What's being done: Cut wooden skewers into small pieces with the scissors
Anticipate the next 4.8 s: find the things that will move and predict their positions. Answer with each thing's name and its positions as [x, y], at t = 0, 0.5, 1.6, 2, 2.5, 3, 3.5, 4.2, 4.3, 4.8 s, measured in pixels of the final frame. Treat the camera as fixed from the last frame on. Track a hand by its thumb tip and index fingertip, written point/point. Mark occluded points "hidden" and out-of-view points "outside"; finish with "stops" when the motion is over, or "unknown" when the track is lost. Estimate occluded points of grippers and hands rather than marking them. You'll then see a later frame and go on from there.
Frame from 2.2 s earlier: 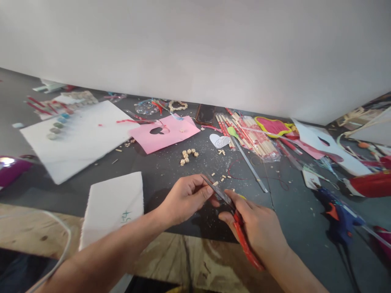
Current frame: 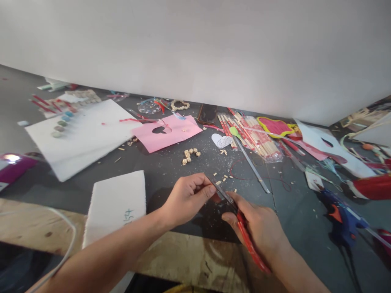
red and yellow handled scissors: [237, 213] [240, 214] [272, 203] [272, 203] [271, 201] stops
wooden skewer: [213, 186] [215, 186] [207, 182] [214, 190] [216, 204] [215, 202] [210, 188] [193, 187] [194, 188] [204, 182]
small cut skewer piece: hidden hidden hidden hidden hidden hidden [225, 189] [224, 192] [223, 191] [240, 179]
left hand: [216, 186]/[216, 195] [217, 187]/[217, 197] [215, 181]/[212, 184] [216, 191]/[219, 194] [219, 206]/[218, 207] [219, 204]/[217, 208] [211, 188]/[212, 194] [216, 192]/[221, 191] [221, 197]/[222, 198] [209, 176]/[212, 181]
right hand: [226, 210]/[225, 194] [228, 214]/[225, 200] [269, 204]/[277, 182] [276, 207]/[276, 195] [222, 201]/[229, 219] [223, 200]/[228, 219] [223, 189]/[228, 204] [229, 198]/[222, 194] [229, 197]/[219, 192] [247, 188]/[237, 177]

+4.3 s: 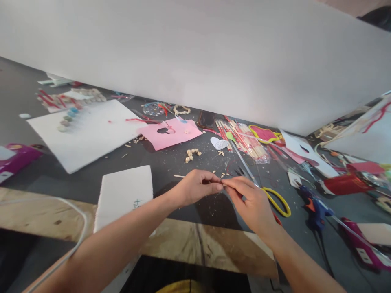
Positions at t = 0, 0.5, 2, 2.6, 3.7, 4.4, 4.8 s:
red and yellow handled scissors: [262, 190] [262, 190] [262, 190] [262, 190] [260, 193] [261, 181] [258, 172]
wooden skewer: [199, 180] [209, 173] [206, 178] [202, 177] [206, 171] stops
small cut skewer piece: [224, 182] [237, 172] [235, 175] [231, 185] stops
left hand: [223, 186]/[223, 188] [214, 168]/[215, 173] [208, 176]/[210, 178] [197, 172]/[199, 177] [198, 172]/[204, 172] [199, 172]/[208, 173] [201, 172]/[209, 173]
right hand: [229, 186]/[220, 182] [243, 178]/[235, 170] [236, 178]/[234, 177] [234, 182]/[230, 179] [262, 199]/[265, 188] [263, 184]/[270, 178] [256, 175]/[254, 171]

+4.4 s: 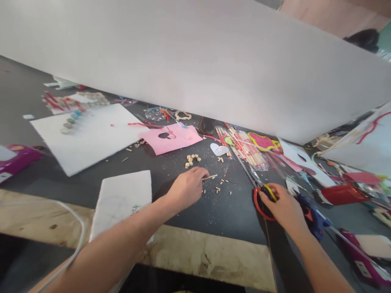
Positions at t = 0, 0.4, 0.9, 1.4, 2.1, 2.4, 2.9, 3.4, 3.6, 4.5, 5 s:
red and yellow handled scissors: [258, 189] [256, 180] stops
wooden skewer: [206, 178] [207, 178] [206, 177] [206, 173] [205, 181] [202, 186] [201, 191] [201, 183] [200, 182] [201, 198] [204, 209]
small cut skewer piece: hidden hidden hidden hidden hidden hidden hidden hidden hidden [254, 188] [225, 199]
left hand: [198, 179]/[207, 179] [200, 178]/[208, 179] [200, 178]/[208, 179] [207, 175]/[212, 171] [211, 177]/[214, 175] [211, 180]/[214, 178] [213, 182]/[214, 179] [210, 177]/[211, 174] [209, 176]/[209, 173] [217, 188]/[218, 187] [223, 198]/[224, 200]
right hand: [261, 192]/[267, 186] [254, 182]/[252, 178] [249, 169]/[248, 171] [270, 180]/[269, 179] [222, 188]/[214, 185] [218, 186]/[216, 188] [232, 183]/[226, 183] [234, 183]/[229, 182] [224, 178]/[219, 178] [257, 191]/[254, 189] [228, 199]/[227, 200]

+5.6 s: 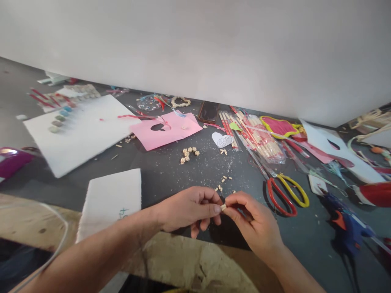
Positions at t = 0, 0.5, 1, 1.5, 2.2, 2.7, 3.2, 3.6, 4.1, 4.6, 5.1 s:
wooden skewer: [206, 213] [208, 212] [210, 211] [213, 212] [213, 214] [215, 214] [216, 212] [217, 211] [216, 209] [217, 214] [218, 216]
small cut skewer piece: [224, 208] [223, 208] [223, 207] [222, 210] [222, 213] [221, 215] [222, 213] [222, 211] [222, 210] [222, 215] [222, 217]
left hand: [225, 209]/[222, 213] [226, 210]/[221, 216] [225, 208]/[221, 215] [225, 212]/[220, 218] [223, 218]/[221, 219] [220, 215]/[214, 221] [222, 214]/[213, 220] [222, 212]/[215, 220] [222, 211]/[217, 219] [222, 217]/[217, 223] [221, 218]/[218, 222]
right hand: [227, 207]/[225, 205] [226, 208]/[221, 209] [226, 209]/[223, 211] [229, 208]/[227, 219] [226, 209]/[227, 220] [225, 212]/[227, 222] [224, 210]/[225, 220] [224, 211]/[225, 219] [224, 210]/[223, 217] [224, 212]/[225, 222] [224, 212]/[225, 223]

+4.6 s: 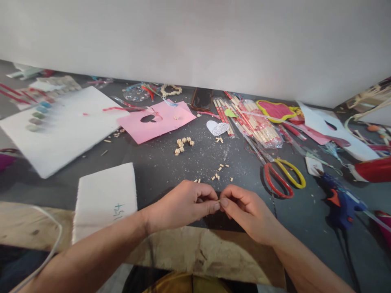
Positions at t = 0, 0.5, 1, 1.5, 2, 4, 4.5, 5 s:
red and yellow handled scissors: [270, 161] [270, 161] [270, 161] [270, 161] [270, 161] [279, 166] [336, 217] [252, 205]
wooden skewer: [215, 201] [216, 203] [217, 201] [217, 198] [216, 193] [214, 189] [213, 187] [200, 163]
small cut skewer piece: [220, 202] [220, 204] [221, 201] [221, 198] [226, 190] hidden hidden hidden
left hand: [220, 204]/[215, 210] [218, 205]/[216, 209] [220, 200]/[212, 210] [219, 198]/[210, 209] [218, 195]/[208, 207] [215, 189]/[207, 200] [215, 187]/[207, 200] [202, 163]/[201, 179]
right hand: [221, 199]/[223, 208] [222, 199]/[223, 209] [224, 197]/[227, 207] [224, 196]/[225, 206] [228, 191]/[227, 195] [283, 175]/[291, 166] [336, 227]/[331, 194] [240, 223]/[240, 183]

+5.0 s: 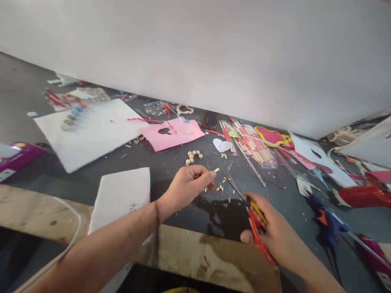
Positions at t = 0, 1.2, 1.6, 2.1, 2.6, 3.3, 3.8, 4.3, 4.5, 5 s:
red and yellow handled scissors: [252, 213] [239, 208] [239, 211] [239, 210] [241, 214] [238, 210] stops
wooden skewer: [213, 173] [217, 186] [217, 185] [218, 186] stops
left hand: [215, 172]/[211, 186] [219, 185]/[216, 194] [219, 184]/[218, 191] [221, 186]/[217, 194] [224, 187]/[217, 195] [220, 185]/[217, 192] [225, 187]/[216, 193] [225, 187]/[219, 190] [223, 187]/[218, 193] [225, 189]/[218, 193]
right hand: [242, 229]/[242, 194] [231, 217]/[230, 191] [231, 214]/[231, 191] [228, 225]/[231, 190] [231, 219]/[230, 194] [229, 219]/[232, 192] [229, 218]/[230, 193] [229, 214]/[231, 192] [227, 221]/[231, 192] [225, 222]/[230, 192]

